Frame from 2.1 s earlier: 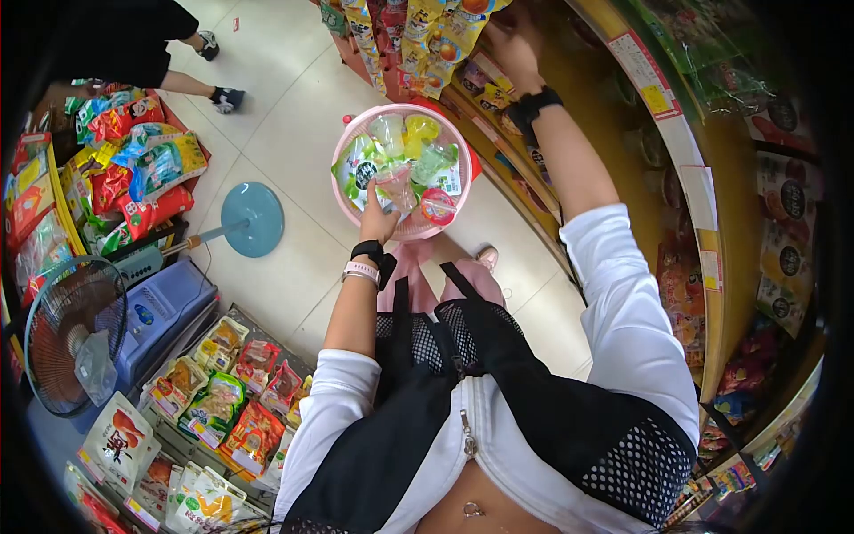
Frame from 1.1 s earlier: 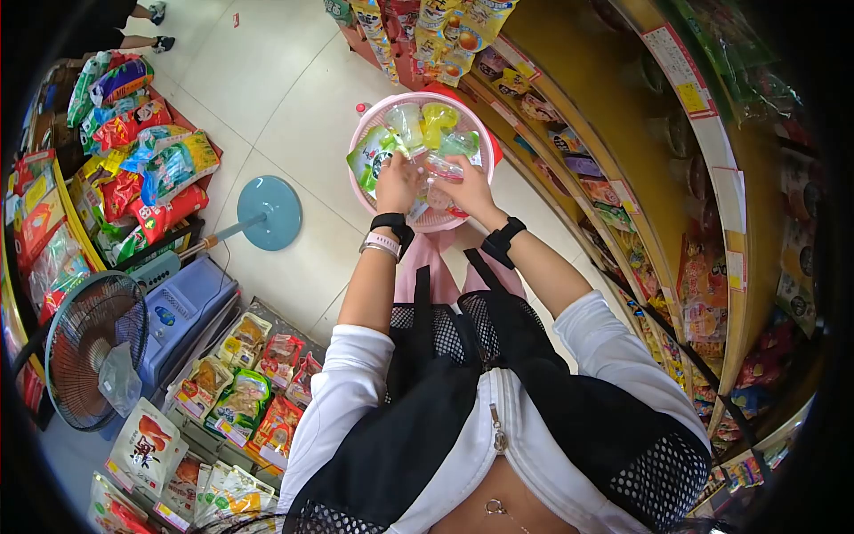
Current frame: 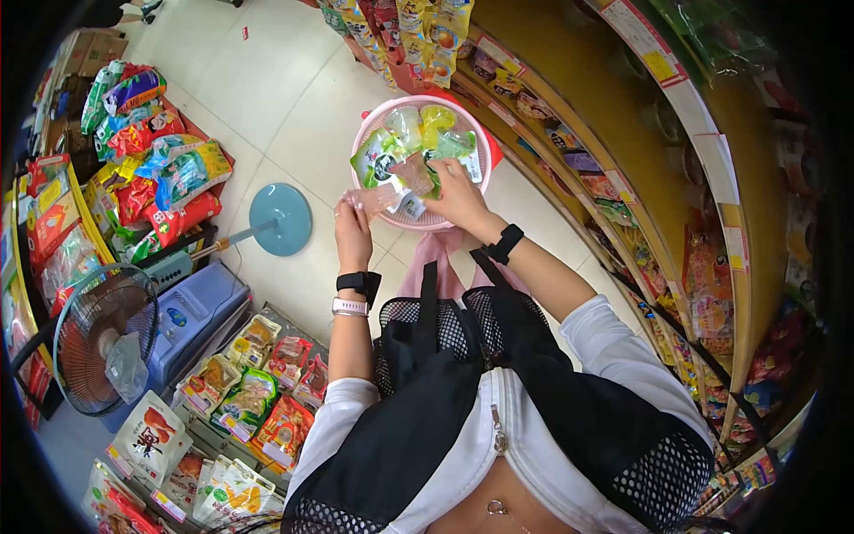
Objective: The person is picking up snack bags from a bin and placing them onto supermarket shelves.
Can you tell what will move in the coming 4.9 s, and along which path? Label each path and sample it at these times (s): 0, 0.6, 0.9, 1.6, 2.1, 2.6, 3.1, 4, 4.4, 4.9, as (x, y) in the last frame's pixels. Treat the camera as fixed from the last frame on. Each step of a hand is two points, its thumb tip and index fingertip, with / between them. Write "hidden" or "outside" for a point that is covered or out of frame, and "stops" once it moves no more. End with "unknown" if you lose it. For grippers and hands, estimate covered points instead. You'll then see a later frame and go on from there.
red-lidded jelly cup: (374, 200) (499, 143) (551, 33) (512, 3) stops
peach jelly cup with red lid: (415, 174) (412, 164) (410, 160) (410, 160) (410, 160) (406, 156) (402, 153) (583, 43) (571, 36) (572, 35)
green jelly cup: (455, 143) (455, 143) (455, 143) (455, 143) (455, 141) (400, 159) (361, 212) (393, 201) (375, 211) (500, 195)
left hand: (361, 202)/(355, 198) (468, 189)/(460, 168) (420, 205)/(411, 199) (423, 192)/(402, 174) (453, 158)/(451, 129) (415, 174)/(394, 162) (375, 215)/(353, 216) (405, 205)/(384, 202) (389, 215)/(367, 213) (494, 212)/(490, 185)
right hand: (428, 199)/(435, 158) (482, 154)/(512, 119) (526, 34)/(531, 28) (534, 131)/(544, 116) (525, 221)/(530, 211) (456, 212)/(468, 180) (399, 169)/(423, 125) (563, 39)/(604, 41) (551, 40)/(594, 34) (484, 215)/(504, 173)

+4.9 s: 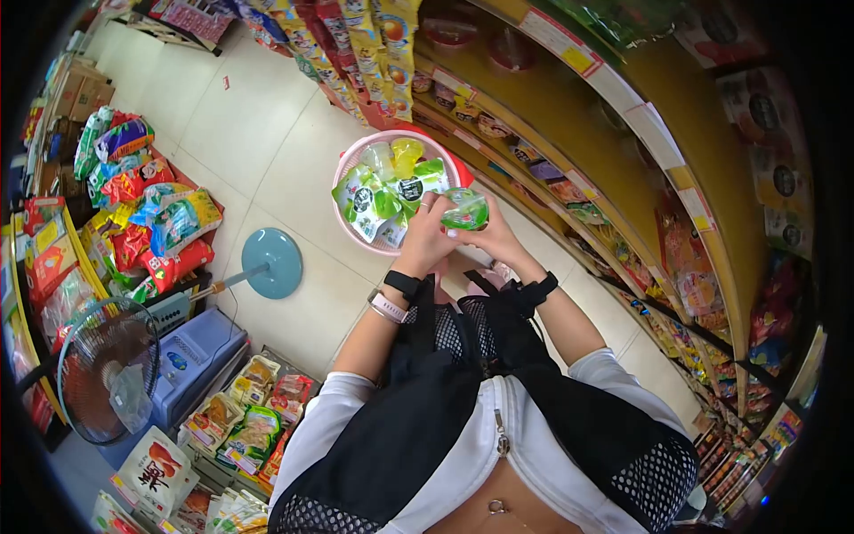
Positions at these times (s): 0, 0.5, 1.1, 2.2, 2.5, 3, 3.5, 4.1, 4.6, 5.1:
peach jelly cup with red lid: (508, 49) (508, 49) (508, 49) (508, 49) (515, 57) (552, 93) (556, 103) (553, 97) stops
clear jelly cup with pink lid: (378, 158) (378, 158) (381, 161) (407, 193) (428, 198) (461, 140) (509, 64) (498, 59) stops
green jelly cup: (463, 210) (513, 205) (600, 153) (608, 151) (608, 151) (608, 151) (608, 151) (596, 142) stops
small red jelly cup: (432, 220) (432, 220) (432, 220) (432, 220) (432, 220) (432, 220) (432, 220) (432, 220) (437, 220) (477, 203)
left hand: (461, 227)/(453, 202) (441, 216)/(442, 190) (392, 172)/(374, 174) (421, 215)/(412, 200) (441, 222)/(425, 189) (474, 160)/(455, 132) (513, 78)/(499, 63) (476, 98)/(470, 84) (433, 233)/(436, 201) (481, 222)/(479, 179)
right hand: (452, 231)/(468, 191) (503, 221)/(525, 184) (585, 156)/(621, 150) (505, 76)/(532, 45) (497, 63)/(515, 41) (532, 97)/(547, 77) (546, 112)/(564, 80) (580, 146)/(614, 138) (577, 169)/(623, 167) (511, 235)/(546, 200)

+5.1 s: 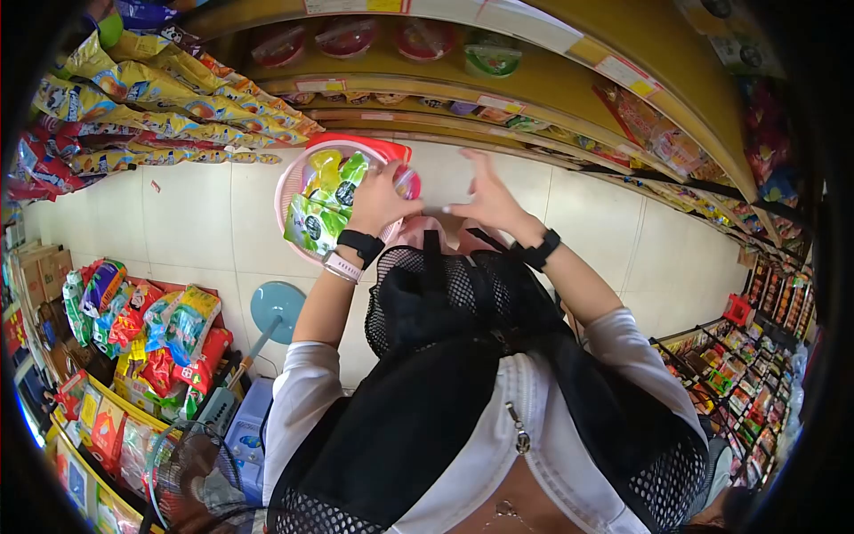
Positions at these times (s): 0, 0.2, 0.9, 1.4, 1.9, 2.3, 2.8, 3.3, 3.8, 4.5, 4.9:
small red jelly cup: (404, 184) (456, 162) (561, 79) (550, 76) stops
yellow jelly cup: (324, 167) (324, 167) (324, 167) (311, 167) (445, 193) (591, 165) (607, 104) (605, 96) stops
green plum jelly pouch: (314, 227) (314, 227) (314, 227) (314, 227) (314, 227) (314, 227) (314, 227) (314, 227) (306, 218) (446, 194) (534, 182)
left hand: (420, 199)/(397, 159) (472, 178)/(443, 124) (332, 191)/(309, 188) (326, 177)/(313, 178) (441, 221)/(435, 190) (513, 194)/(505, 172) (414, 258)/(405, 254) (345, 249)/(345, 253) (326, 224)/(333, 229) (355, 223)/(353, 216) (355, 201)/(358, 195)
right hand: (453, 197)/(470, 145) (442, 198)/(442, 155) (529, 82)/(542, 77) (543, 113)/(560, 98) (486, 197)/(480, 149) (565, 187)/(582, 138) (618, 103)/(609, 81) (587, 146)/(611, 138) (558, 195)/(570, 183) (468, 186)/(468, 183) (545, 196)/(544, 187)

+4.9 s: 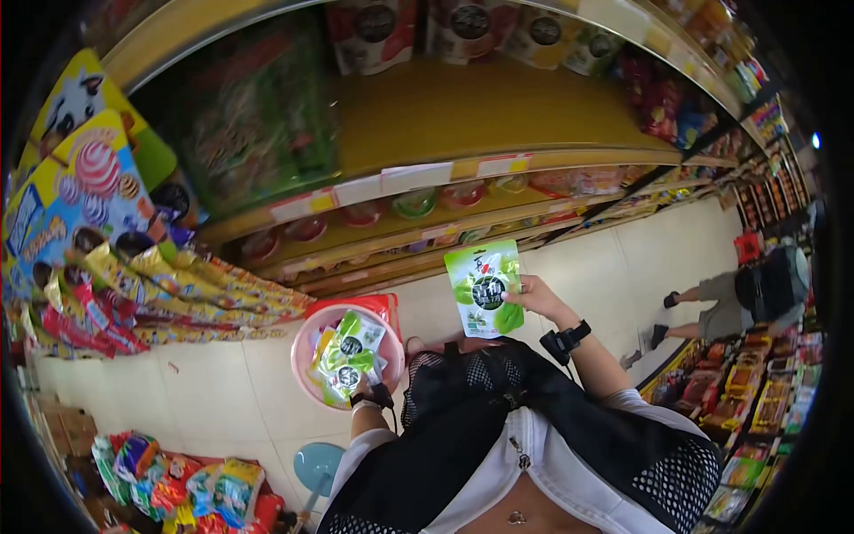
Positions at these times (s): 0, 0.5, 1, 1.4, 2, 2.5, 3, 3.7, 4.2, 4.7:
green plum jelly pouch: (486, 290) (639, 136) (606, 69) (618, 72) stops
green plum jelly pouch: (350, 350) (341, 380) (426, 302) (632, 139) (638, 88) (643, 96) stops
green plum jelly pouch: hidden (357, 347) (357, 347) (357, 347) (357, 347) (357, 347) (357, 347) (342, 349) (369, 350) (522, 269)
green plum jelly pouch: hidden hidden hidden hidden hidden hidden hidden hidden (392, 364) (492, 268)
left hand: (364, 357)/(365, 352) (351, 381)/(349, 380) (423, 335)/(418, 332) (609, 164)/(599, 154) (609, 97)/(600, 91) (448, 325)/(445, 324) (374, 366)/(378, 363) (350, 357)/(355, 360) (358, 367)/(365, 372) (470, 289)/(472, 294)
right hand: (506, 292)/(503, 285) (648, 141)/(644, 139) (624, 63)/(617, 60) (652, 106)/(642, 100) (639, 148)/(639, 137) (602, 211)/(614, 190) (540, 311)/(539, 307) (533, 325)/(532, 324) (485, 306)/(481, 296) (529, 274)/(519, 260)

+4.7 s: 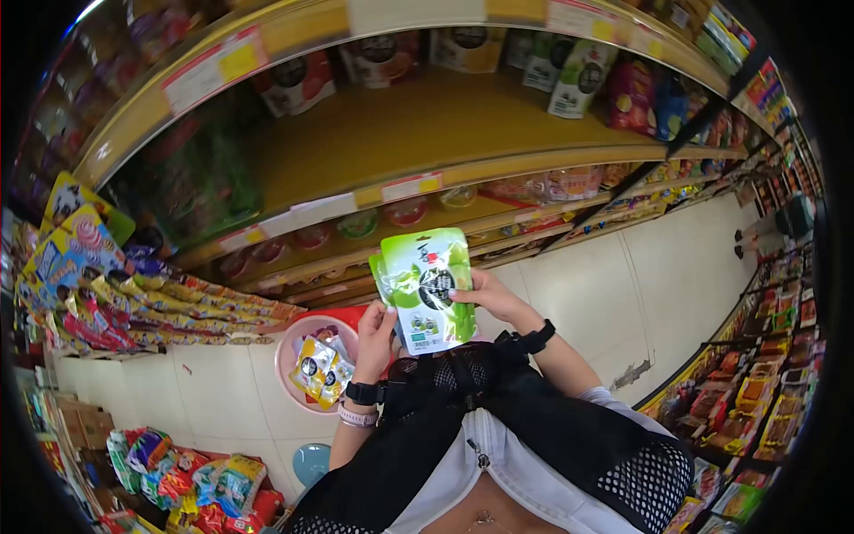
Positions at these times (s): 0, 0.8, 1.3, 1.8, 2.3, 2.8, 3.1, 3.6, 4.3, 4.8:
green plum jelly pouch: (432, 288) (597, 90) (593, 87) (587, 84) stops
green plum jelly pouch: (390, 288) (532, 203) (619, 103) (608, 95) (609, 97) stops
left hand: (391, 306)/(393, 311) (470, 210)/(472, 219) (581, 92)/(576, 103) (584, 126)/(574, 110) (577, 123)/(572, 114) (576, 123)/(571, 115) (564, 145)/(560, 138) (384, 385)/(384, 388) (328, 381)/(333, 382) (319, 377)/(318, 376)
right hand: (451, 293)/(445, 278) (603, 93)/(600, 83) (629, 102)/(637, 91) (617, 126)/(623, 116) (616, 128)/(619, 121) (613, 128)/(616, 122) (627, 137)/(632, 130) (539, 254)/(534, 248) (474, 305)/(475, 303) (461, 313)/(463, 310)

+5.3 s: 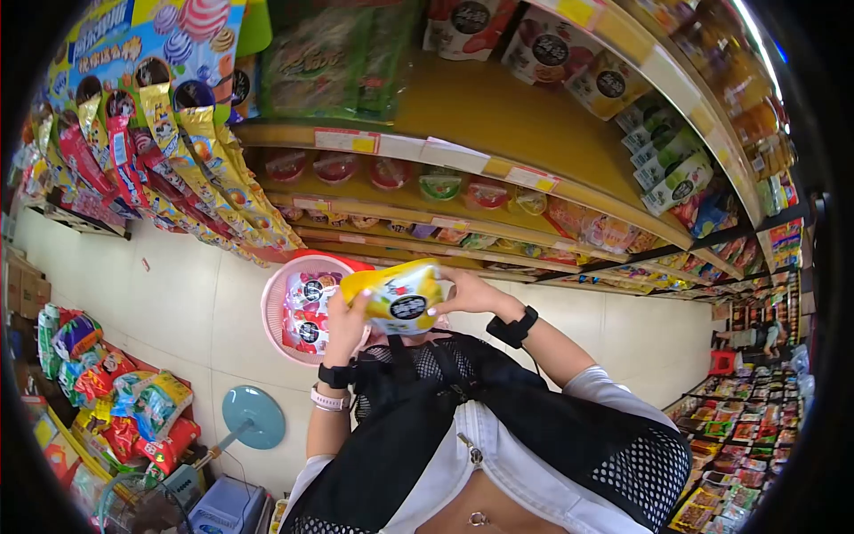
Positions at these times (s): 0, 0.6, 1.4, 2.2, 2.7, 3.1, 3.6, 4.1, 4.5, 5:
yellow jelly pouch: (404, 302) (621, 159) (612, 98) (606, 96) stops
yellow jelly pouch: (363, 290) (474, 255) (547, 230) (630, 126) (633, 122) stops
red and white jelly pouch: (308, 332) (308, 332) (308, 332) (308, 332) (308, 332) (308, 332) (308, 332) (301, 324) (302, 314) (442, 229)
left hand: (367, 289)/(370, 280) (438, 234)/(434, 228) (503, 199)/(494, 194) (610, 125)/(597, 104) (581, 190)/(578, 176) (378, 255)/(376, 248) (327, 346)/(324, 347) (321, 338)/(325, 336) (315, 318)/(315, 321) (403, 276)/(406, 266)
right hand: (436, 306)/(431, 270) (631, 184)/(626, 190) (624, 122)/(625, 118) (625, 138)/(616, 134) (628, 142)/(624, 138) (621, 149)/(618, 132) (611, 206)/(616, 194) (530, 236)/(529, 229) (502, 241)/(500, 235) (486, 266)/(476, 242)

